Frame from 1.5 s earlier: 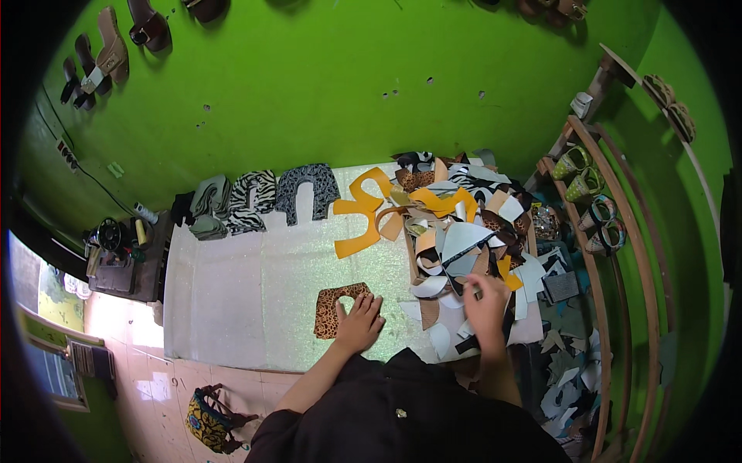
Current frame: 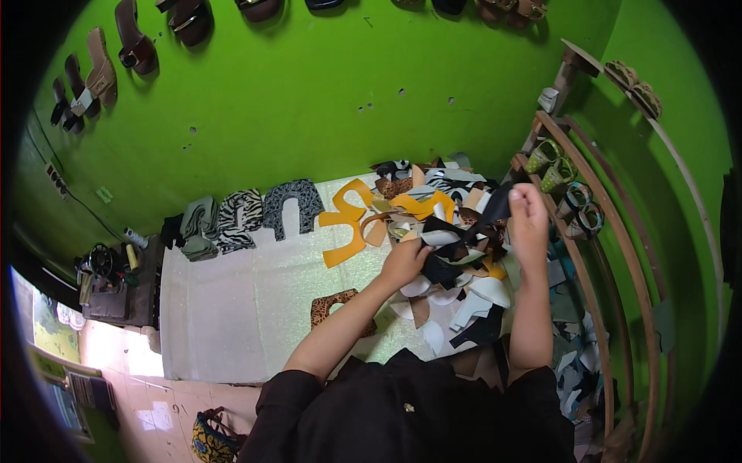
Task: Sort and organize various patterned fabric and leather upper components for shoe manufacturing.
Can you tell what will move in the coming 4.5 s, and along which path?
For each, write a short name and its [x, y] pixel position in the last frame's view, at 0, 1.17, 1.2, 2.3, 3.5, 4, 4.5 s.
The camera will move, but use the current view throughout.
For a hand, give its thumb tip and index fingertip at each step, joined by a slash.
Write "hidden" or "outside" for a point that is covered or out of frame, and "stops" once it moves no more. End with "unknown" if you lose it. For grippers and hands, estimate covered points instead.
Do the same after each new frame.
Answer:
leopard-print U-shaped upper piece: [496, 207] [405, 301] [400, 307] [353, 305] [364, 303] [363, 311] [363, 311]
black U-shaped upper piece: hidden hidden hidden hidden [423, 261] [423, 245] [401, 249]
left hand: [435, 261]/[427, 244] [347, 322]/[351, 320] [346, 324]/[350, 326] [316, 305]/[313, 299] [337, 316]/[319, 300] [342, 298]/[341, 292] [397, 241]/[400, 233]
right hand: [516, 191]/[510, 194] [405, 290]/[410, 267] [396, 299]/[407, 267] [353, 298]/[358, 303] [359, 308]/[359, 288] [435, 256]/[435, 252] [408, 266]/[401, 252]

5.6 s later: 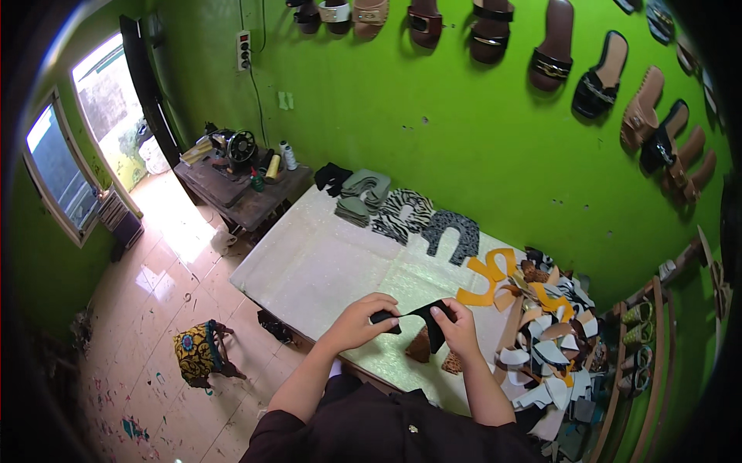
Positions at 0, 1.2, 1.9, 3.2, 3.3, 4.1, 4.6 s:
black U-shaped upper piece: [427, 316] [331, 175] [338, 175] stops
leopard-print U-shaped upper piece: hidden hidden hidden hidden hidden [598, 324] [539, 322]
left hand: [395, 323]/[396, 314] [320, 167]/[319, 162] [342, 193]/[345, 182] [427, 282]/[433, 269] [435, 287]/[441, 274] [489, 312]/[494, 298] [518, 346]/[534, 309]
right hand: [433, 309]/[430, 309] [346, 178]/[349, 184] [354, 185]/[360, 178] [493, 352]/[499, 350] [511, 361]/[517, 359] [603, 341]/[603, 341] [537, 337]/[534, 328]

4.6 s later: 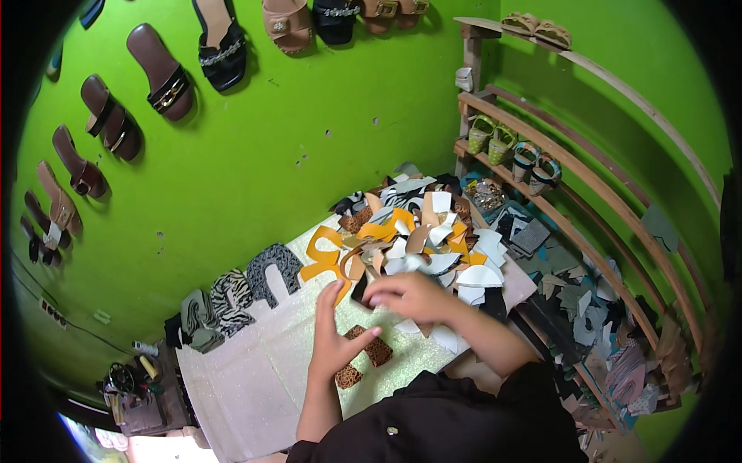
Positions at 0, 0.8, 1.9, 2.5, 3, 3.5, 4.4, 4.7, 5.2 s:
leopard-print U-shaped upper piece: [364, 287] [358, 320] [362, 353] [359, 351] [358, 352] [344, 344] [344, 338] [350, 335] [360, 336]
left hand: [374, 321]/[344, 287] [325, 330]/[328, 325] [347, 361]/[346, 352] [350, 358]/[350, 350] [353, 360]/[353, 353] [331, 359]/[329, 359] [349, 355]/[335, 341] [350, 350]/[343, 335] [342, 346]/[335, 344]
right hand: [377, 300]/[367, 296] [407, 342]/[397, 333] [405, 326]/[397, 321] [406, 349]/[395, 338] [387, 358]/[376, 345] [368, 338]/[366, 337] [364, 347]/[354, 333] [366, 348]/[356, 331] [452, 239]/[452, 225]

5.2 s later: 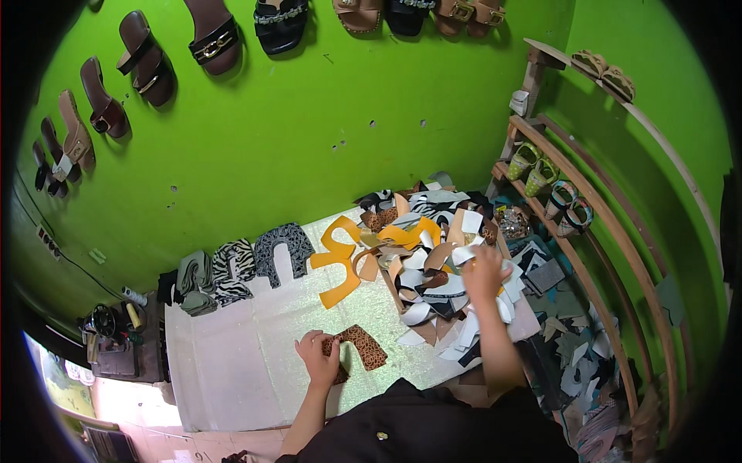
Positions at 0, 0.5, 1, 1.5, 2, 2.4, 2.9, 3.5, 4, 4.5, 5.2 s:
leopard-print U-shaped upper piece: [489, 233] [485, 227] [489, 206] [411, 274] [354, 356] [352, 356] [345, 348] [342, 337] [343, 337] [344, 337] [352, 356]
left hand: [337, 344]/[330, 340] [335, 329]/[333, 325] [353, 309]/[352, 304] [404, 289]/[402, 278] [348, 359]/[350, 343] [340, 369]/[333, 363] [328, 354]/[325, 354] [327, 347]/[321, 345] [330, 356]/[323, 343] [350, 379]/[334, 353] [336, 352]/[337, 349]
right hand: [472, 263]/[475, 249] [482, 229]/[490, 234] [494, 199]/[495, 200] [428, 272]/[423, 265] [370, 336]/[363, 326] [372, 355]/[367, 355] [374, 358]/[378, 356] [367, 342]/[375, 346] [374, 349]/[382, 338] [375, 350]/[383, 337] [375, 358]/[371, 353]

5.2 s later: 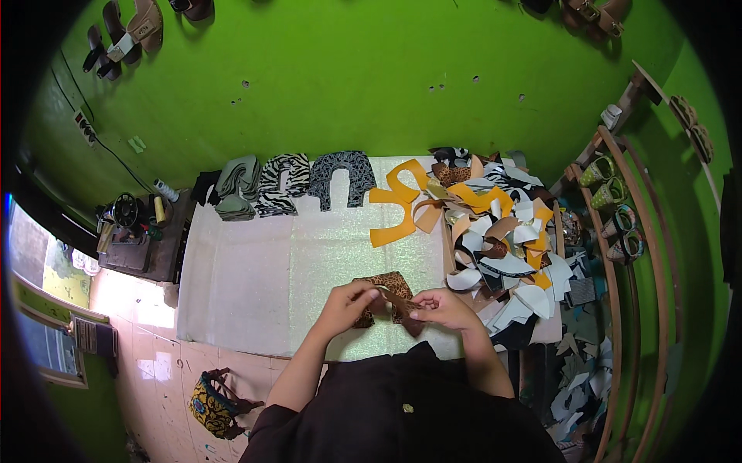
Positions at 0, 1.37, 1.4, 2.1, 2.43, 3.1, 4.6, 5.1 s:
leopard-print U-shaped upper piece: [394, 302] [378, 283] [379, 282] [387, 283] [388, 284] [380, 289] stops
leopard-print U-shaped upper piece: hidden hidden hidden hidden hidden hidden [493, 222] [425, 215]
yellow upper piece: hidden [535, 258] [535, 258] [535, 258] [535, 258] [535, 258] [502, 267] [501, 258]
left hand: [376, 294]/[378, 291] [354, 314]/[362, 299] [355, 317]/[363, 301] [383, 290]/[384, 276] [381, 293]/[380, 271] [397, 275]/[403, 266] [489, 234]/[494, 226] [399, 212]/[408, 230]
right hand: [413, 312]/[409, 305] [395, 295]/[405, 283] [395, 296]/[406, 282] [390, 311]/[401, 286] [389, 312]/[400, 286] [544, 258]/[541, 253] [510, 209]/[508, 223] [522, 248]/[529, 244]

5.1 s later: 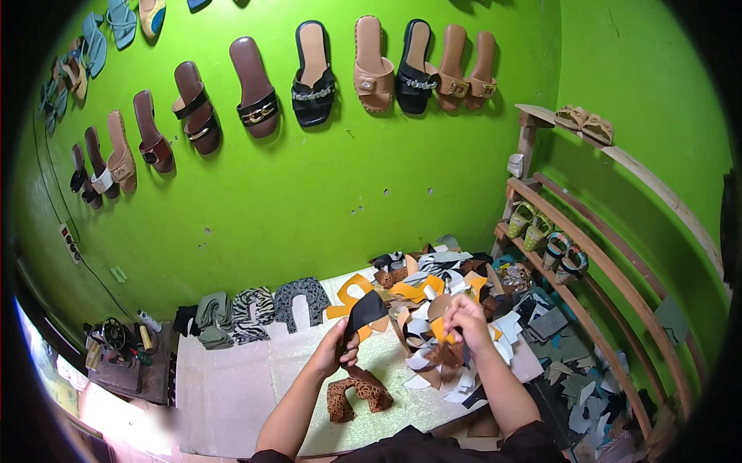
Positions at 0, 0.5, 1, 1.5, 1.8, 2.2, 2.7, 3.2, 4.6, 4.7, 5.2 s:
leopard-print U-shaped upper piece: [364, 316] [321, 350] [343, 395] [348, 396] [343, 394] [348, 379] [356, 388] [359, 381] [336, 372] [333, 368] [334, 406]
left hand: [342, 319]/[355, 331] [320, 350]/[295, 327] [323, 409]/[306, 361] [338, 401]/[339, 394] [336, 395]/[335, 390] [328, 381]/[327, 378] [337, 397]/[334, 388] [340, 391]/[336, 387] [314, 374]/[311, 370] [318, 373]/[324, 379] [335, 392]/[339, 399]
right hand: [450, 316]/[454, 311] [335, 380]/[343, 371] [337, 410]/[338, 404] [347, 413]/[333, 374] [357, 392]/[350, 388] [369, 379]/[368, 378] [377, 385]/[385, 395] [378, 380]/[390, 388] [356, 374]/[354, 360] [349, 382]/[351, 363] [342, 390]/[338, 376]

